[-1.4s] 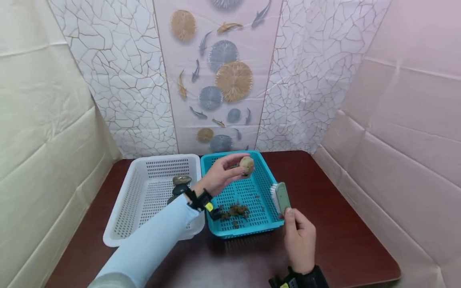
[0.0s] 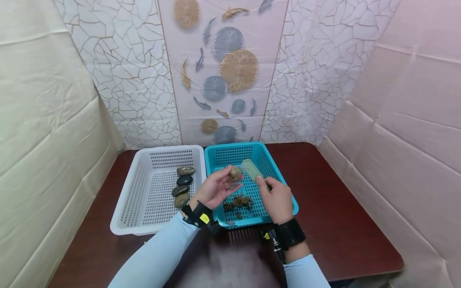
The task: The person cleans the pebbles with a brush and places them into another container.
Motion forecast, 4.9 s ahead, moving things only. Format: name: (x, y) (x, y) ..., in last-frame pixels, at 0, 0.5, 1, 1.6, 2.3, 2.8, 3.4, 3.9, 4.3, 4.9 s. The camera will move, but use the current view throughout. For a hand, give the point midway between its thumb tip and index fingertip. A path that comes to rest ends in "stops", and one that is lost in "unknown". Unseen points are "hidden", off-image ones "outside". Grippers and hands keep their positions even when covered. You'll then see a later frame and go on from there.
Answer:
green scrub brush with white bristles: (253, 171) (252, 169) (251, 167) (247, 164) (244, 166) (242, 165) (248, 166) (242, 167) stops
right hand: (264, 185) (263, 183) (263, 182) (262, 180) (259, 182) (255, 179) (258, 180) (261, 182) stops

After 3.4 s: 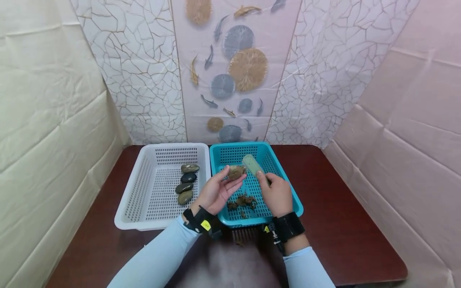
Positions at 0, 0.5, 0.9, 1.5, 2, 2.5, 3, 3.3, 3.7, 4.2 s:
green scrub brush with white bristles: (254, 166) (248, 167) (250, 169) (250, 170) (259, 170) (247, 174) (238, 178) (263, 171) stops
tan oval pebble: (236, 173) (239, 172) (241, 173) (239, 171) (239, 176) (236, 179) (227, 179) (205, 172) (189, 199) (192, 213)
left hand: (236, 167) (243, 167) (243, 169) (242, 168) (245, 174) (244, 177) (235, 174) (214, 175) (196, 200) unknown
right hand: (263, 181) (267, 183) (267, 184) (266, 186) (270, 187) (262, 191) (260, 191) (276, 188) (272, 191) (264, 191)

